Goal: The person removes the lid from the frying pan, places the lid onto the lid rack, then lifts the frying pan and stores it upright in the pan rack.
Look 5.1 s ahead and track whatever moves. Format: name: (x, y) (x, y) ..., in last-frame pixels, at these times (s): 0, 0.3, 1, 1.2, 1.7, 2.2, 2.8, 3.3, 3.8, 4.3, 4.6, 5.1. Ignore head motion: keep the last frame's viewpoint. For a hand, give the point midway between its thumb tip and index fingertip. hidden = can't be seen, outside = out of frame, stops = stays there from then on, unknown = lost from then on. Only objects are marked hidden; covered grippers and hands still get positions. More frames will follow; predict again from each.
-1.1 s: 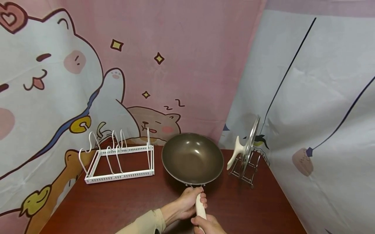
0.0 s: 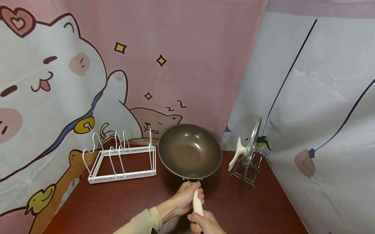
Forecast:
white frying pan with dark interior: (190, 153) (188, 150) (183, 145) (181, 144) (178, 140) (175, 136) (171, 133) (166, 131) (161, 129) (156, 127) (152, 126) (147, 126)
left hand: (205, 186) (203, 185) (198, 181) (197, 180) (193, 178) (190, 176) (186, 174) (182, 173) (178, 172) (173, 170) (171, 170) (166, 169)
right hand: (196, 224) (194, 221) (188, 217) (187, 216) (183, 214) (179, 211) (175, 209) (172, 208) (168, 207) (165, 208) (162, 208) (159, 210)

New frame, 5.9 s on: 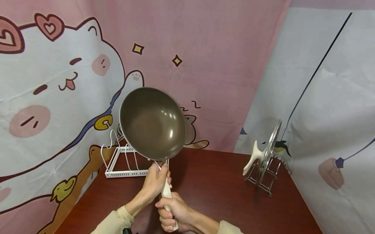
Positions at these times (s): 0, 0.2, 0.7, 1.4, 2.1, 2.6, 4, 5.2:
white frying pan with dark interior: (153, 125) (151, 124) (147, 123) (143, 121) (141, 120) (138, 119) (139, 122) (143, 126)
left hand: (172, 169) (170, 168) (167, 168) (164, 167) (162, 165) (160, 164) (158, 167) (159, 169)
right hand: (166, 210) (165, 209) (161, 209) (158, 206) (156, 204) (155, 203) (158, 203) (158, 205)

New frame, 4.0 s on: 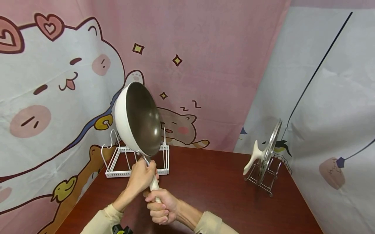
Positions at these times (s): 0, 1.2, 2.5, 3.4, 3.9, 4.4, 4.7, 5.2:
white frying pan with dark interior: (139, 122) (144, 125) (145, 131) (145, 133) (146, 133) (146, 136) stops
left hand: (159, 167) (159, 169) (160, 173) (159, 173) (160, 174) stops

